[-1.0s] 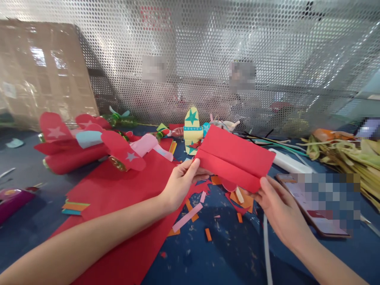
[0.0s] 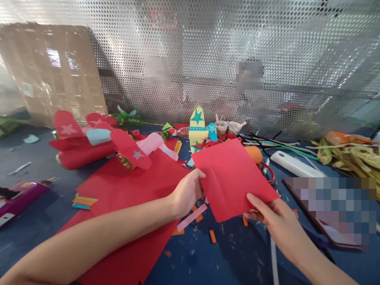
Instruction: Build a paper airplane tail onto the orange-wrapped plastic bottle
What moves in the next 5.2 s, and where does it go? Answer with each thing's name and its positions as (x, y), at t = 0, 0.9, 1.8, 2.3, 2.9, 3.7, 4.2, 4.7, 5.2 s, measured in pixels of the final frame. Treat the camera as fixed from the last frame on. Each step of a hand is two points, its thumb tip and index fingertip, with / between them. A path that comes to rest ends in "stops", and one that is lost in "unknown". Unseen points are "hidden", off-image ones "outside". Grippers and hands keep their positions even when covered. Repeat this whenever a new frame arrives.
folded red paper sheet: (233, 179) (233, 177) (234, 177) (233, 184) (214, 164) (241, 172) (238, 162) (239, 167) (240, 168)
left hand: (206, 176)/(213, 172) (204, 172)/(214, 167) (202, 169)/(212, 169) (208, 169)/(207, 162) (195, 157)/(194, 152) (210, 164)/(208, 154) (218, 171)/(218, 170) (224, 185)/(226, 177) (226, 184)/(224, 179)
right hand: (247, 193)/(243, 195) (244, 196)/(242, 199) (243, 197)/(243, 205) (249, 192)/(245, 184) (281, 171)/(273, 172) (256, 184)/(252, 181) (287, 176)/(268, 170) (257, 186)/(256, 184) (255, 188)/(256, 187)

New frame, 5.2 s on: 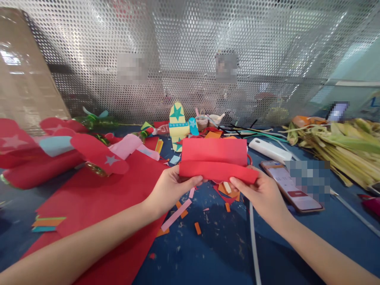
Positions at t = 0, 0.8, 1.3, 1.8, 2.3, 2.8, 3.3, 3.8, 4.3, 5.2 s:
folded red paper sheet: (216, 161) (217, 160) (215, 162) (216, 162) (217, 180) (205, 170) (204, 169) (227, 158) (228, 157) (206, 211)
left hand: (204, 178)/(203, 174) (204, 176)/(194, 155) (207, 179)/(207, 176) (211, 186)/(212, 179) (216, 196)/(216, 193) (211, 188)/(211, 186) (206, 183)/(206, 182) (204, 173)/(210, 178) (203, 173)/(207, 180) unknown
right hand: (230, 177)/(232, 176) (232, 175)/(234, 165) (229, 178)/(231, 177) (231, 179)/(233, 178) (215, 208)/(205, 193) (237, 187)/(220, 187) (236, 179)/(219, 185) (245, 171)/(233, 167) (247, 166)/(236, 165) (225, 177)/(223, 186)

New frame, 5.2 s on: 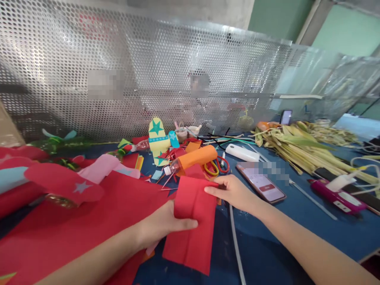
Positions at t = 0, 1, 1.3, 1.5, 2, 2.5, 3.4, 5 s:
folded red paper sheet: (192, 223) (188, 206) (189, 205) (193, 198) (202, 220) (185, 188) (211, 241) (203, 159)
scissors with yellow and red handles: (215, 165) (229, 159) (238, 149) (221, 167) (222, 182) (224, 181) (237, 222) (244, 155)
right hand: (206, 186)/(206, 195) (225, 156)/(227, 152) (227, 155)/(233, 160) (205, 171)/(212, 176) (204, 193)/(213, 193) (203, 190)/(211, 192) (200, 200)/(198, 219) (224, 161)/(235, 163)

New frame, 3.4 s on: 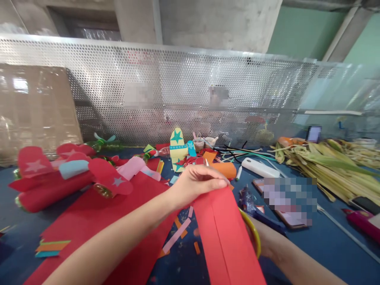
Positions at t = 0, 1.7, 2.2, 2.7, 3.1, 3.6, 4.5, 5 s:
folded red paper sheet: (227, 237) (220, 168) (212, 147) (201, 137) (211, 144) (212, 145) (213, 145) (213, 142)
scissors with yellow and red handles: (251, 230) (261, 168) (273, 168) (230, 206) (233, 206) (231, 201) stops
left hand: (230, 182)/(229, 186) (211, 163)/(212, 160) (198, 150)/(198, 151) (186, 140)/(187, 141) (195, 147)/(195, 149) stops
right hand: (216, 204)/(212, 222) (240, 172)/(251, 176) (253, 170)/(251, 176) (226, 210)/(221, 202) (224, 213)/(221, 210) (222, 211)/(219, 211) (228, 208)/(224, 216) (231, 210)/(232, 218)

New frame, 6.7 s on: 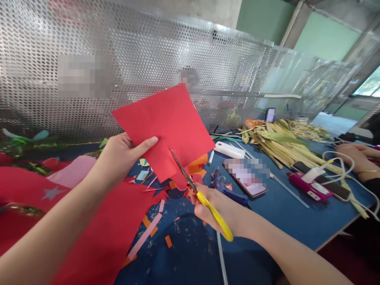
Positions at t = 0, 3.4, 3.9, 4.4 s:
folded red paper sheet: (164, 132) (187, 153) (187, 152) (185, 150)
scissors with yellow and red handles: (197, 192) (204, 195) (202, 194) (199, 194)
left hand: (160, 137)/(160, 135) (173, 157)/(176, 151) (173, 157)/(177, 152) (172, 156)/(174, 144)
right hand: (190, 208)/(197, 207) (193, 209)/(187, 203) unknown

